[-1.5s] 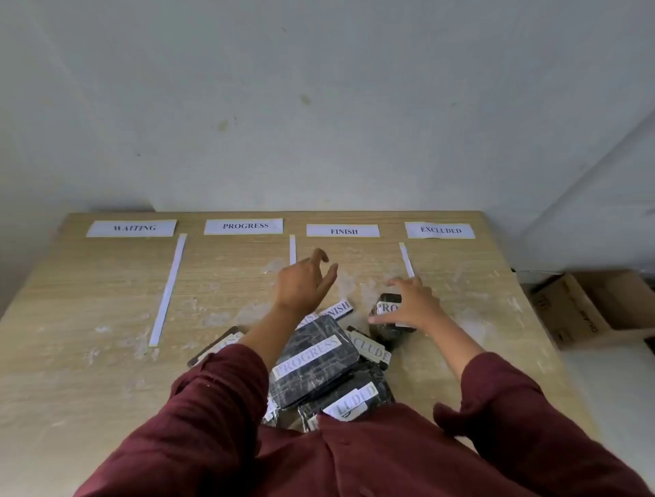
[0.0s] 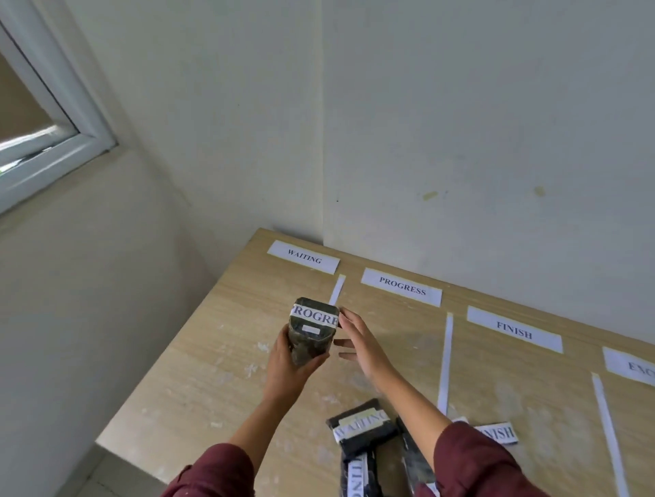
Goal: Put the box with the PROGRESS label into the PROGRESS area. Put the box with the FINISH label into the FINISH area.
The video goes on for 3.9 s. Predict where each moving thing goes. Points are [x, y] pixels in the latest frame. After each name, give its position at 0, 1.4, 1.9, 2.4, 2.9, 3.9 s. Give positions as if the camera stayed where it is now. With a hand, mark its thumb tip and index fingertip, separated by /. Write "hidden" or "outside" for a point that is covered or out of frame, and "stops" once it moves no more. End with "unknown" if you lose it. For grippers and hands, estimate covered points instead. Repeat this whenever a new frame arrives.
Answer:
tall black PROGRESS box: [311, 330] [403, 305] stops
small thin FINISH box: [495, 434] hidden [496, 433] [532, 395] [533, 370] [523, 355]
left hand: [329, 355]/[298, 324] [412, 340]/[375, 309] [393, 368]/[381, 348] [458, 386]/[454, 372] [463, 384]/[453, 352] [429, 381]/[433, 375]
right hand: [339, 316]/[338, 309] [456, 386]/[464, 372] [483, 433]/[511, 426] [551, 400]/[554, 397] [521, 372]/[533, 366] [485, 424]/[485, 423]

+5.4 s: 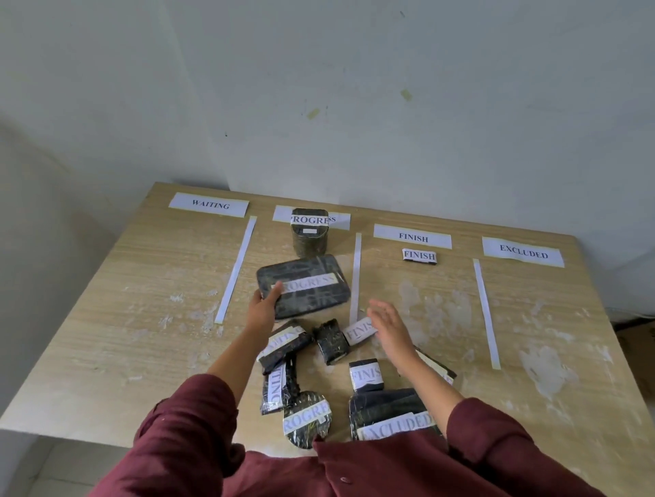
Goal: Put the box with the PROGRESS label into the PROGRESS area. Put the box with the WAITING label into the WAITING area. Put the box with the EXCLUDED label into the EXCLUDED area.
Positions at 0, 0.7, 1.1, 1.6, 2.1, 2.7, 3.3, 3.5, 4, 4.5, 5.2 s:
flat black WAITING box: [283, 343] [283, 343] [277, 342] [268, 307] [190, 281] [191, 235] [193, 228] stops
medium flat EXCLUDED box: [394, 420] [394, 420] [394, 420] [394, 420] [394, 420] [394, 420] [394, 420] [394, 420] [394, 420] [398, 427] [459, 387]
left hand: [284, 279]/[278, 289] [289, 272]/[271, 273] [246, 294]/[242, 292] [217, 315]/[224, 316] [183, 286]/[184, 290] [198, 233]/[159, 223] [208, 233]/[169, 221] [213, 250]/[207, 232] [347, 312]/[355, 312] [376, 354]/[382, 353] [448, 369]/[437, 360]
right hand: [368, 309]/[366, 301] [333, 360]/[334, 334] [299, 334]/[315, 332] [287, 311]/[293, 305] [223, 289]/[226, 285] [222, 278]/[221, 263] [223, 269]/[218, 262] [259, 267]/[249, 263] [426, 362]/[417, 350] [415, 433]/[437, 415] [487, 391]/[486, 387]

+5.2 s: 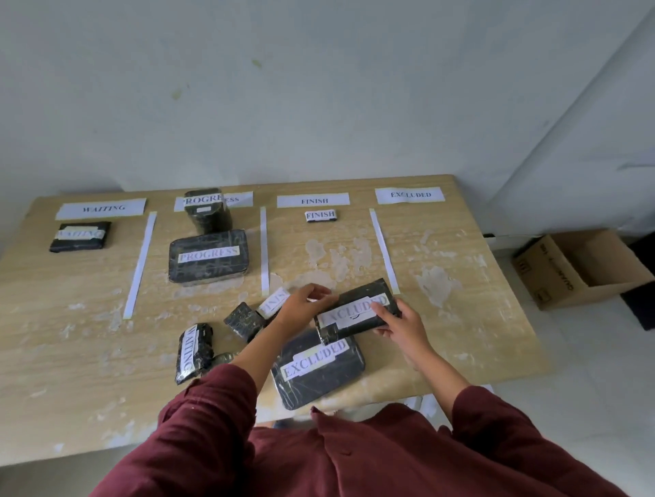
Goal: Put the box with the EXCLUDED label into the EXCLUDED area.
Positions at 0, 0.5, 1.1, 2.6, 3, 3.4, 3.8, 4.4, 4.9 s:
medium flat EXCLUDED box: [355, 312] [420, 251] [419, 224] [421, 215] stops
small narrow EXCLUDED box: [338, 309] [338, 309] [338, 309] [332, 309] [341, 303] [414, 274] [430, 246] [434, 236] [432, 235]
left hand: [335, 295]/[331, 294] [387, 237]/[391, 248] [381, 259]/[355, 226] [294, 277]/[305, 275] [298, 282]/[309, 282] [354, 274]/[343, 260] [386, 288]/[369, 246] stops
right hand: [373, 306]/[374, 304] [427, 254]/[450, 247] [419, 233]/[448, 224] [349, 306]/[353, 298] [353, 308]/[361, 297] [424, 267]/[436, 266] [430, 240]/[446, 236] [413, 240]/[447, 234] [411, 237]/[445, 232]

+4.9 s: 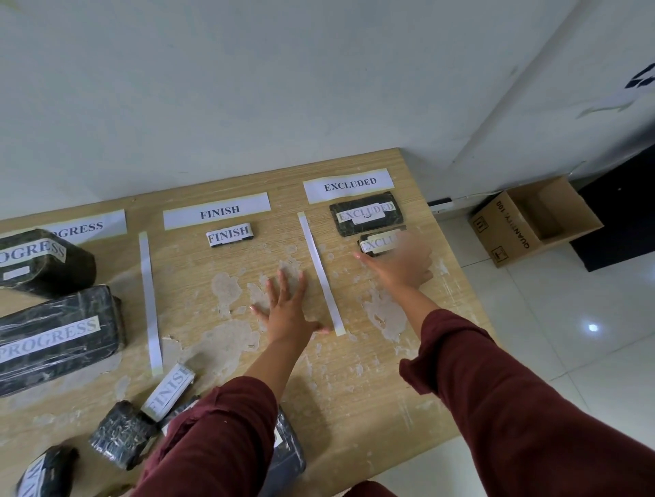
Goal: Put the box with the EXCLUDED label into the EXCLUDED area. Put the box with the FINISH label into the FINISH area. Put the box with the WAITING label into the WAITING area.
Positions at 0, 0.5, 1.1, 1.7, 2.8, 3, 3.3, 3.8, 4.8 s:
small oblong FINISH box: [169, 391] [169, 391] [176, 385] [197, 355] [238, 253] stops
small chunky WAITING box: [124, 434] [124, 434] [124, 434] [124, 434] hidden hidden hidden [118, 437] [112, 381]
left hand: [327, 326]/[303, 269] [208, 340]/[216, 322] [30, 480]/[44, 456] [199, 383]/[171, 339] [232, 269]/[219, 248] [229, 274]/[203, 252] [167, 316]/[162, 307] [38, 421]/[49, 409] [69, 393]/[79, 358]
right hand: [355, 253]/[398, 238] [320, 342]/[323, 334] [165, 394]/[186, 361] [207, 342]/[218, 333] [252, 340]/[273, 290] [252, 341]/[272, 291] [257, 337]/[269, 297] [100, 480]/[144, 408] [109, 432]/[124, 347]

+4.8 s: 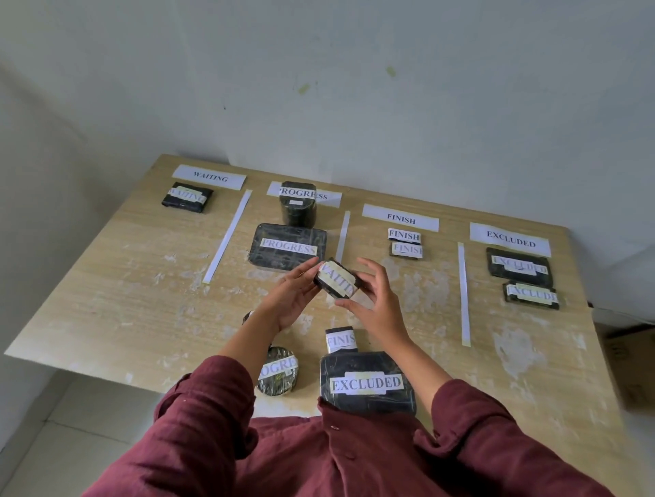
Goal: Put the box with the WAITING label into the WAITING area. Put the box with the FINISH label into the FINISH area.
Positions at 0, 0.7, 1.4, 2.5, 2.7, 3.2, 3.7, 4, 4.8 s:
small chunky WAITING box: [337, 280] [267, 252] [159, 223] [173, 219] stops
small square FINISH box: [341, 339] [341, 339] [341, 339] [341, 339] [341, 339] [340, 339] [363, 320] [403, 299] [406, 273]
left hand: [314, 275]/[320, 260] [257, 256]/[263, 255] [175, 226]/[147, 222] [231, 247]/[226, 240] [266, 275]/[267, 273] [305, 313]/[308, 313] [318, 307]/[319, 303] [356, 316]/[345, 280] [366, 324]/[353, 279]
right hand: [335, 303]/[358, 262] [279, 272]/[281, 244] [200, 265]/[197, 251] [283, 268]/[275, 260] [335, 296]/[327, 290] [341, 339]/[357, 325] [364, 317]/[376, 309] [406, 300]/[416, 291] [404, 285]/[406, 273]

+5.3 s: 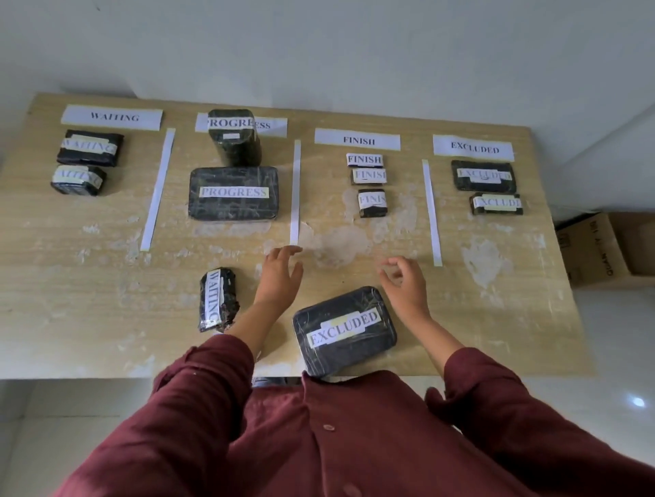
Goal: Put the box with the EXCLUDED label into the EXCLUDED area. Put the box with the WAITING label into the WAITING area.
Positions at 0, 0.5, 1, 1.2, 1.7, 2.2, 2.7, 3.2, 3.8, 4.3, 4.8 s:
large flat EXCLUDED box: [345, 330] [341, 327] [410, 290] [473, 285] [496, 253] [506, 246] [505, 246] [505, 246] [505, 246] [505, 246] hidden
long black WAITING box: [217, 298] [217, 298] [217, 298] [217, 298] [217, 298] [217, 298] [217, 298] [217, 298] [219, 293] [188, 261] [87, 253]
left hand: [299, 261]/[299, 249] [291, 279]/[296, 276] [350, 264]/[351, 258] [399, 265]/[395, 240] [425, 288]/[412, 230] [437, 280]/[413, 229] [400, 261]/[393, 233] [209, 254]/[204, 243] [219, 286]/[211, 301] [187, 265]/[183, 273] [85, 253]/[84, 266]
right hand: [379, 273]/[380, 265] [350, 335]/[376, 303] [432, 300]/[460, 292] [509, 298]/[518, 301] [534, 258]/[551, 267] [467, 256]/[492, 238] [462, 272]/[484, 242] [343, 291]/[348, 261] [285, 325]/[277, 290] [274, 317]/[276, 290] [168, 282]/[184, 265]

